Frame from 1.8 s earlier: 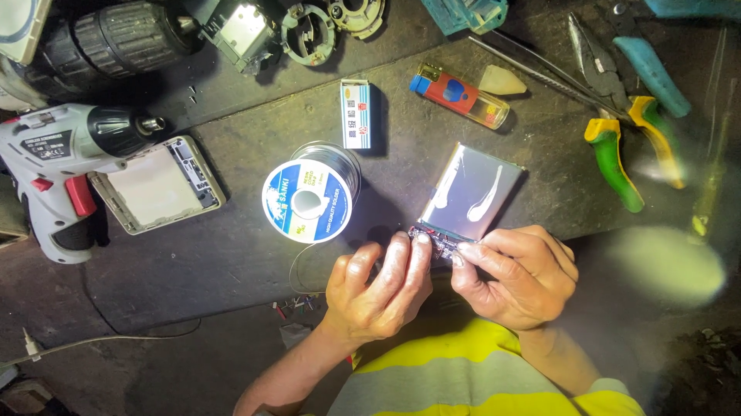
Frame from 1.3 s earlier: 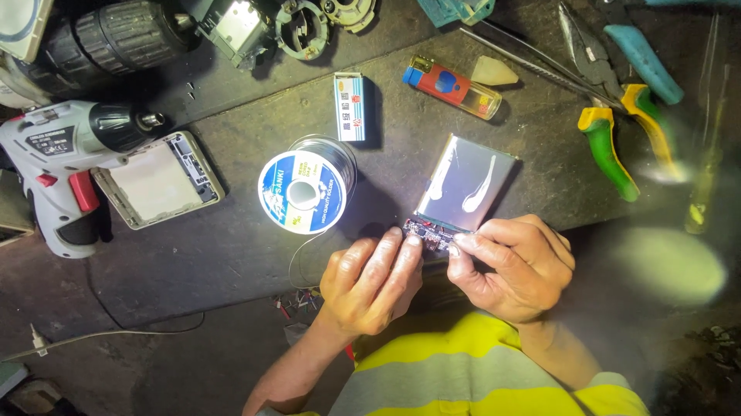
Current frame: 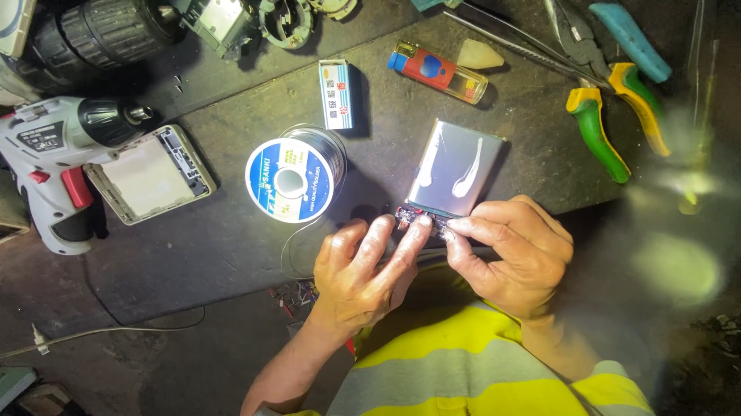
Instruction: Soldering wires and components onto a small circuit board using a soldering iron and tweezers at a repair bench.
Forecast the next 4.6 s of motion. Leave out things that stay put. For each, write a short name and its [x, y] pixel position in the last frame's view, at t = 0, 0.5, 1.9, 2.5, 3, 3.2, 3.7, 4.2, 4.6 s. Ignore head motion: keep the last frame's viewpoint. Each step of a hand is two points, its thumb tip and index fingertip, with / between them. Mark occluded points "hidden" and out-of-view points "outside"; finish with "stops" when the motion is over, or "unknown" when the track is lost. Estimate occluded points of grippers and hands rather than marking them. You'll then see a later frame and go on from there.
silver battery with attached circuit board: [448, 180] [449, 181] [453, 191] [450, 191] [449, 193] [450, 192] [448, 199] stops
metal tweezers: [527, 49] [527, 49] [527, 49] [511, 20] [634, 41] [711, 54] [514, 236] [513, 230] [514, 229]
left hand: [408, 249]/[422, 228] [407, 250]/[412, 227] [453, 247]/[397, 229] [446, 247]/[404, 235] [435, 251]/[412, 234] [432, 256]/[403, 231] [411, 253]/[406, 235] [436, 259]/[387, 235] [435, 258]/[389, 231]
right hand: [455, 222]/[456, 223] [488, 220]/[485, 216] [684, 100]/[681, 89] [505, 32]/[521, 12] unknown

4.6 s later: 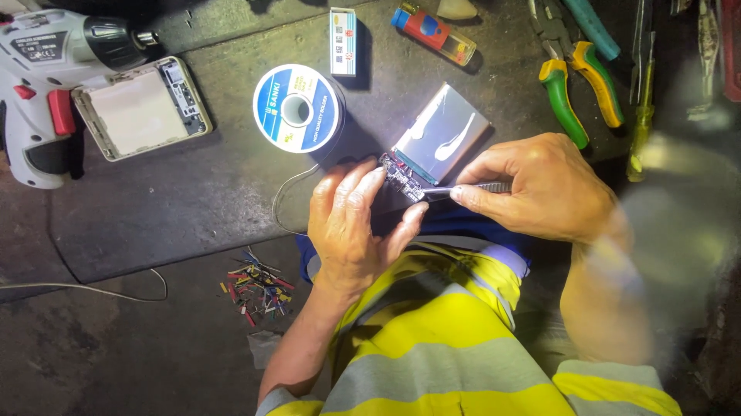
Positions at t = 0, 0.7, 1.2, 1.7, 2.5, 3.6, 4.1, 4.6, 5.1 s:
metal tweezers: [489, 188] [487, 186] [489, 186] [488, 186] [487, 187] [488, 187] [510, 178] [456, 149] [454, 154]
left hand: [420, 202]/[380, 171] [420, 202]/[380, 173] [420, 202]/[382, 173] [420, 200]/[381, 173] [420, 200]/[384, 173] [410, 183]/[420, 177] [406, 181]/[415, 179] [403, 183]/[408, 178] [405, 184]/[407, 178]
right hand: [458, 191]/[459, 186] [457, 193]/[460, 188] [458, 194]/[460, 188] [455, 195]/[459, 189] [452, 194]/[458, 188] [452, 194]/[460, 188] [483, 189]/[478, 177] [451, 179]/[468, 153] [449, 180]/[456, 160]

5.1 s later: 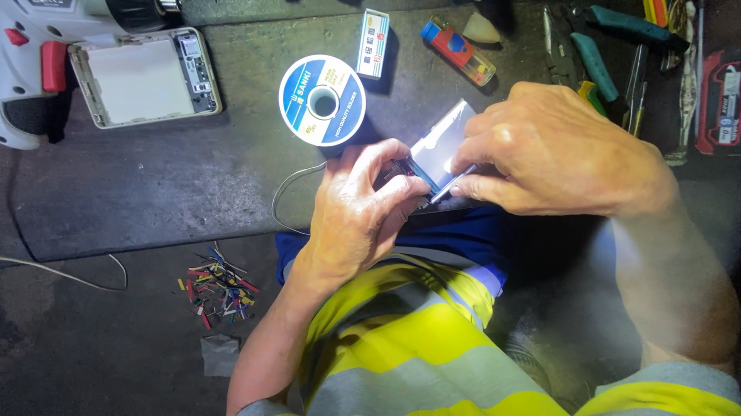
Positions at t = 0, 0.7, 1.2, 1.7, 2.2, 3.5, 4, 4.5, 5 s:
metal tweezers: [469, 169] [472, 165] [471, 163] [466, 169] [455, 183] [561, 166] [508, 202] [472, 223] [471, 212]
left hand: [419, 192]/[422, 187] [422, 191]/[422, 188] [423, 190]/[421, 189] [422, 191]/[424, 189] [421, 191]/[427, 192] [427, 213]/[392, 184] [435, 225]/[408, 207] [425, 222]/[410, 199] [421, 214]/[414, 200]
right hand: [458, 194]/[464, 176] [458, 193]/[460, 177] [459, 191]/[456, 177] [454, 191]/[458, 178] [450, 187]/[453, 180] [528, 171]/[546, 156] [470, 193]/[480, 183] [446, 206]/[453, 202] [447, 199]/[451, 202]

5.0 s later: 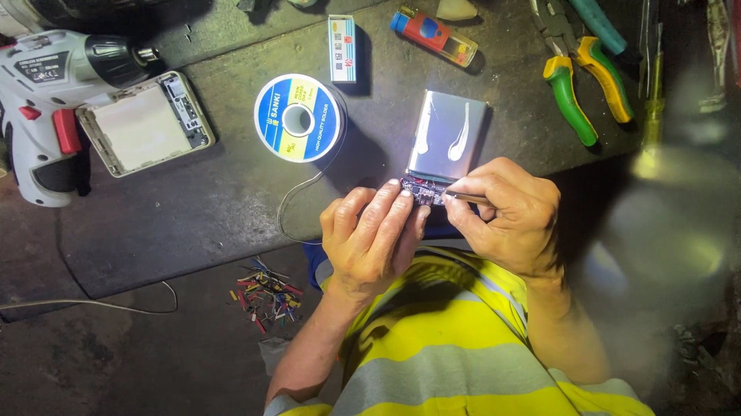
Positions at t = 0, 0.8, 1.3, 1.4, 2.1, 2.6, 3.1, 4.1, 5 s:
silver battery with attached circuit board: [445, 146] [448, 144] [452, 146] [450, 144] [425, 138] [421, 136] stops
metal tweezers: [475, 199] [521, 191] [557, 143] [528, 124] [586, 157] [570, 183] [546, 175] [534, 171] [534, 168]
left hand: [422, 208]/[412, 195] [425, 207]/[428, 182] [437, 205]/[424, 184] [444, 204]/[427, 187] [448, 202]/[445, 190] [445, 210]/[435, 194] [442, 197]/[432, 191] stops
right hand: [448, 189]/[452, 191] [474, 197]/[479, 171] [535, 162]/[530, 135] [500, 158]/[513, 107] [561, 171]/[538, 132] [534, 194]/[529, 185] [515, 190]/[505, 183] [504, 190]/[497, 178] [501, 187]/[499, 175]

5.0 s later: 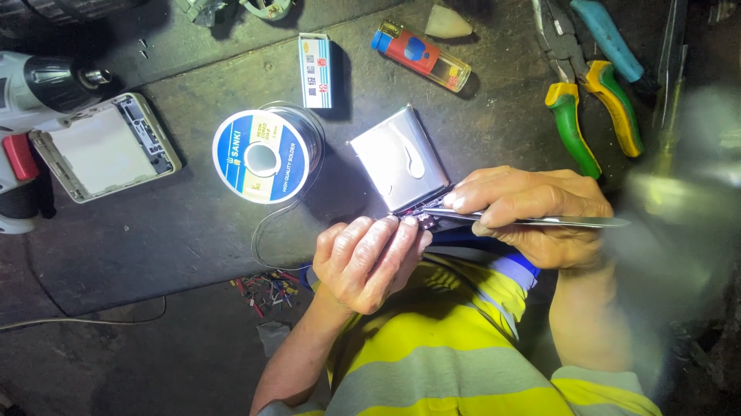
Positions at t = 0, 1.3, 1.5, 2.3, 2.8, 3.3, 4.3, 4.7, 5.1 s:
metal tweezers: [524, 220] [523, 217] [524, 217] [581, 229] [570, 225] [568, 223] [562, 217] [562, 221] [557, 222]
left hand: [425, 233]/[412, 224] [425, 232]/[411, 222] [425, 233]/[412, 221] [436, 219]/[435, 211] [442, 214]/[444, 206] [441, 214]/[443, 207] [439, 206]/[446, 203] stops
right hand: [487, 237]/[486, 223] [483, 231]/[484, 219] [480, 233]/[484, 220] [529, 232]/[544, 226] [528, 236]/[529, 227] [525, 234]/[526, 224] [504, 221]/[527, 209] stops

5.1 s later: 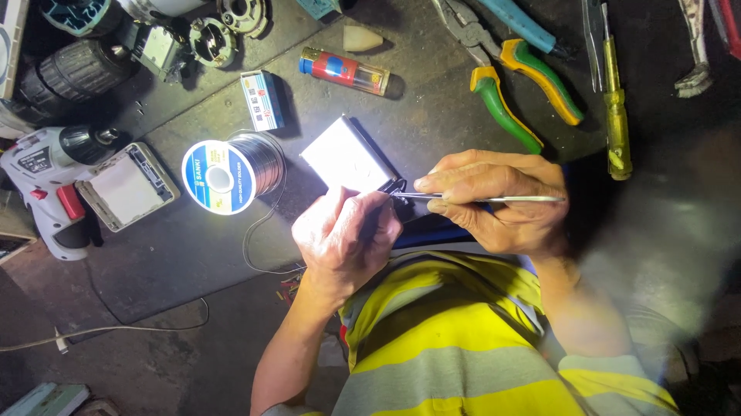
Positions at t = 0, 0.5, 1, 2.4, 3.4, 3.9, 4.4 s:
metal tweezers: [477, 199] [509, 176] [474, 242] [455, 243] [522, 154] [491, 145] [455, 164]
left hand: [381, 200]/[384, 197] [384, 206]/[384, 196] [391, 211]/[392, 200] [390, 212]/[393, 196] [388, 232]/[379, 221] [349, 237]/[346, 229] [358, 229]/[362, 215]
right hand: [429, 203]/[444, 192] [456, 188]/[480, 179] [436, 237]/[444, 248] [425, 238]/[431, 253] [482, 165]/[501, 146] [440, 174]/[470, 143] [412, 200]/[422, 166]

